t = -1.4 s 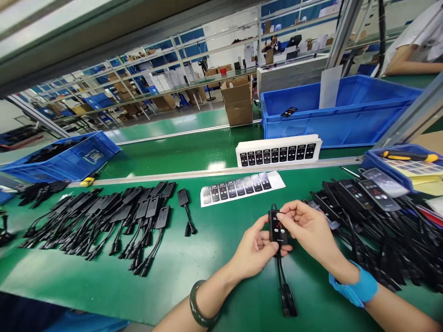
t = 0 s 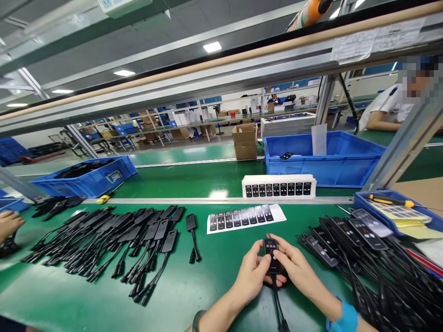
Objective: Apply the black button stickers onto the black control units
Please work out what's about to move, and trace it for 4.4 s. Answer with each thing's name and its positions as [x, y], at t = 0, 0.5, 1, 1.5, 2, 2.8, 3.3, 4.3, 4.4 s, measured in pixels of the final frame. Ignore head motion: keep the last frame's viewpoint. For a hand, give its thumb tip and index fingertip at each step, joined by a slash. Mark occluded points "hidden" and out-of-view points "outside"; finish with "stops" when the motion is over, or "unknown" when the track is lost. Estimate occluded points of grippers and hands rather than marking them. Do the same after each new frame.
black control unit with cables: [272, 255] [272, 257] [271, 257] [266, 251] [268, 258] [269, 258] [268, 249] [303, 256] [303, 256]
black button sticker: [272, 255] [272, 256] [271, 256] [266, 251] [268, 257] [269, 258] [268, 248] [303, 256] [303, 256]
black button sticker: [267, 213] [267, 213] [267, 213] [267, 213] [267, 213] [267, 213] [267, 213] [276, 198] [280, 201]
left hand: [275, 251]/[274, 245] [276, 253]/[274, 248] [274, 252]/[274, 249] [268, 247]/[268, 245] [273, 254]/[270, 252] [270, 257]/[270, 250] [268, 248]/[270, 245] [239, 238]/[236, 224] [222, 230]/[218, 217]
right hand: [273, 248]/[265, 235] [272, 250]/[262, 237] [270, 249]/[261, 237] [279, 260]/[275, 232] [271, 257]/[263, 236] [273, 247]/[263, 236] [269, 255]/[263, 232] [282, 196]/[281, 199] [290, 200]/[288, 202]

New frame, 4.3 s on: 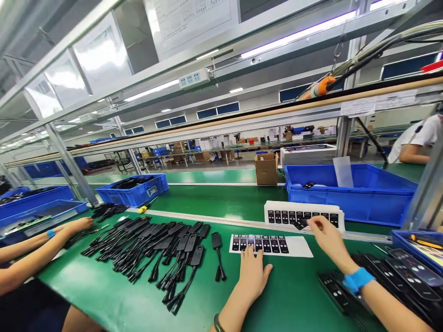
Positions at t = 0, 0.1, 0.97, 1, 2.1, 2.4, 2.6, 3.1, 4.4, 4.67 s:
black control unit with cables: [216, 241] [216, 241] [294, 281] [298, 283] [307, 291] [307, 293] [301, 288] [296, 285] hidden hidden
black button sticker: [300, 223] [305, 226] [307, 277] [306, 279] [309, 287] [309, 289] [302, 284] [297, 281] hidden hidden
black button sticker: [283, 244] [283, 244] [283, 244] [283, 244] [283, 244] [283, 244] [283, 244] [283, 244] [283, 244] [286, 231]
left hand: [263, 261]/[259, 247] [246, 251]/[242, 237] [306, 299]/[298, 279] [307, 302]/[300, 281] [317, 304]/[309, 288] [317, 307]/[307, 291] [301, 285]/[301, 286] [298, 277]/[296, 276] [260, 262]/[261, 249] [259, 260]/[262, 248]
right hand: [307, 222]/[306, 226] [316, 227]/[314, 229] [310, 263]/[312, 272] [309, 264]/[312, 273] [304, 273]/[310, 281] [304, 272]/[306, 269] [300, 288]/[295, 266] [301, 280]/[290, 263] [280, 233]/[281, 234] [289, 225]/[290, 231]

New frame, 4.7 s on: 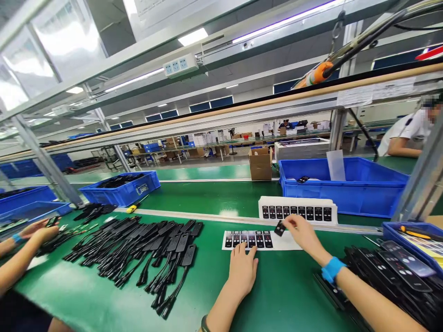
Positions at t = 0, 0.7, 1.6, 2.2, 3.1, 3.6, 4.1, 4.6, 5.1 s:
black control unit with cables: [189, 255] [185, 261] [282, 273] [300, 285] [301, 287] [289, 280] [291, 284] [292, 277] hidden
black button sticker: [280, 228] [298, 265] [299, 267] [301, 284] [302, 288] [289, 281] [291, 283] [292, 278] hidden
left hand: [253, 258]/[256, 246] [202, 254]/[198, 249] [287, 274]/[285, 272] [307, 313]/[301, 278] [312, 307]/[302, 283] [285, 270]/[293, 274] [294, 278]/[291, 274] [288, 272]/[291, 269] [257, 261]/[257, 246]
right hand: [284, 221]/[284, 227] [307, 263]/[308, 264] [308, 259]/[307, 268] [298, 268]/[299, 274] [297, 271]/[298, 269] [290, 304]/[283, 261] [295, 281]/[283, 260] [292, 288]/[286, 256] [311, 254]/[297, 241]

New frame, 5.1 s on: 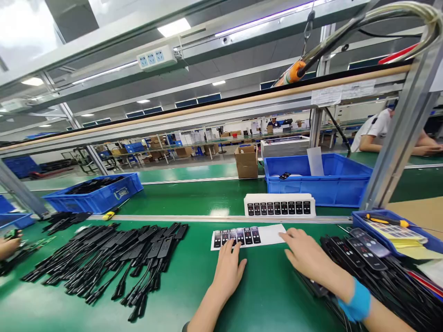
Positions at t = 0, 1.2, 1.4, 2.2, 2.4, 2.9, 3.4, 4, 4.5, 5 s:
black control unit with cables: [181, 231] [189, 236] [220, 236] [278, 279] [279, 280] [281, 281] stops
black button sticker: [256, 235] [275, 265] [276, 261] [280, 278] [280, 279] [281, 281] [285, 275] [283, 281] stops
left hand: [242, 260]/[242, 244] [190, 243]/[189, 231] [225, 241]/[221, 233] [284, 305]/[280, 276] [285, 306]/[281, 277] [287, 299]/[283, 278] [292, 302]/[286, 284] [290, 299]/[283, 279] [287, 295]/[283, 279] [289, 294]/[283, 280]
right hand: [292, 248]/[280, 236] [287, 259]/[286, 264] [288, 255]/[288, 261] [281, 259]/[286, 269] [280, 261]/[285, 271] [279, 262]/[285, 271] [285, 257]/[290, 264] [282, 261]/[288, 269] stops

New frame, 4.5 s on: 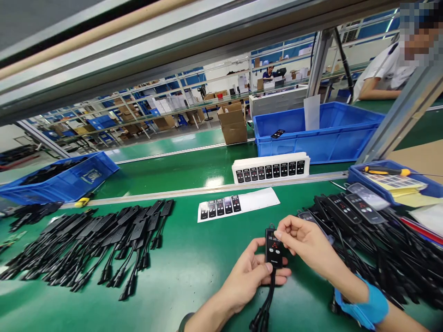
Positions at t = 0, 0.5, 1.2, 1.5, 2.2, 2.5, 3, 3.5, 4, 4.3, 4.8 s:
black control unit with cables: [273, 248] [274, 250] [275, 251] [272, 250] [266, 250] [262, 241] hidden hidden hidden hidden hidden
black control unit with cables: [167, 207] [167, 207] [167, 207] [167, 207] [167, 207] [167, 207] [167, 207] [167, 207] [181, 215] [199, 209] [233, 242]
black button sticker: [274, 248] [275, 250] [275, 251] [272, 250] [266, 249] [262, 241] hidden hidden hidden hidden hidden
black button sticker: [236, 204] [236, 204] [236, 204] [236, 204] [236, 204] [236, 204] [236, 204] [234, 198] [261, 235] [269, 233] [272, 238]
left hand: [279, 265]/[274, 246] [281, 264]/[274, 246] [283, 268]/[273, 250] [280, 269]/[270, 249] [267, 250]/[270, 244] [259, 242]/[264, 232] [220, 225]/[224, 214] [216, 224]/[217, 213] [178, 220]/[174, 218] [198, 214]/[193, 209] [225, 219]/[237, 249]
right hand: [274, 231]/[279, 237] [275, 233]/[280, 237] [273, 234]/[275, 229] [270, 238]/[267, 224] [268, 249]/[261, 224] [267, 251]/[260, 220] [269, 206]/[258, 199] [239, 193]/[239, 197] [270, 233]/[272, 230] [280, 228]/[280, 227] [283, 228]/[281, 233]

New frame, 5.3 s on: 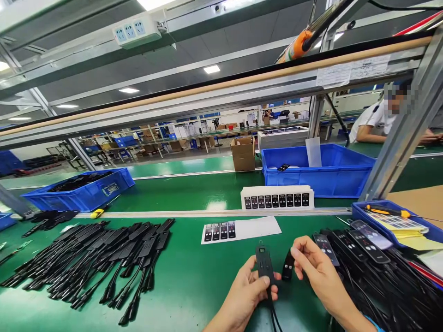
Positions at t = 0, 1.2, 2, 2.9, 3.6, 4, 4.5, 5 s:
black control unit with cables: [264, 266] [280, 284] [281, 283] [271, 278] [309, 274] hidden hidden hidden
black control unit with cables: hidden hidden hidden hidden hidden hidden [148, 254] [202, 229]
black button sticker: [288, 266] [282, 284] [282, 283] [271, 277] [309, 274] hidden hidden hidden
black button sticker: [231, 230] [231, 230] [231, 230] [231, 230] [231, 230] [232, 232] [255, 257] [276, 267]
left hand: [274, 275]/[270, 261] [293, 300]/[283, 270] [291, 301]/[283, 274] [276, 273]/[276, 262] [223, 251]/[227, 236] [219, 255]/[223, 239] [167, 246]/[159, 235] [210, 231]/[205, 227]
right hand: [291, 247]/[291, 254] [278, 264]/[281, 269] [279, 264]/[280, 256] [275, 274]/[265, 253] [306, 240]/[296, 230] [230, 223]/[232, 222] [263, 250]/[263, 253] [282, 254]/[283, 261]

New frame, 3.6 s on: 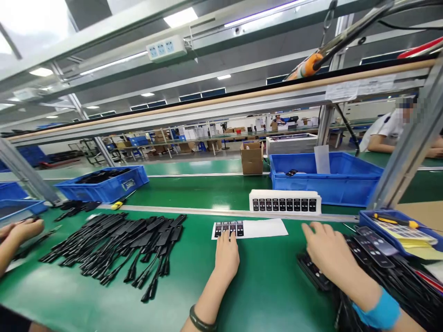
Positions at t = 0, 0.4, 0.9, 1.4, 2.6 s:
black control unit with cables: hidden hidden [165, 243] [214, 224] [286, 272]
black button sticker: [240, 229] [240, 230] [263, 251] [283, 261] [287, 272]
left hand: [232, 246]/[236, 233] [228, 250]/[231, 236] [181, 238]/[174, 227] [222, 225]/[217, 222] [294, 298]/[290, 266]
right hand: [311, 240]/[302, 231] [238, 221]/[240, 220] [271, 244]/[271, 248] [289, 249]/[289, 257] [286, 258]/[287, 262]

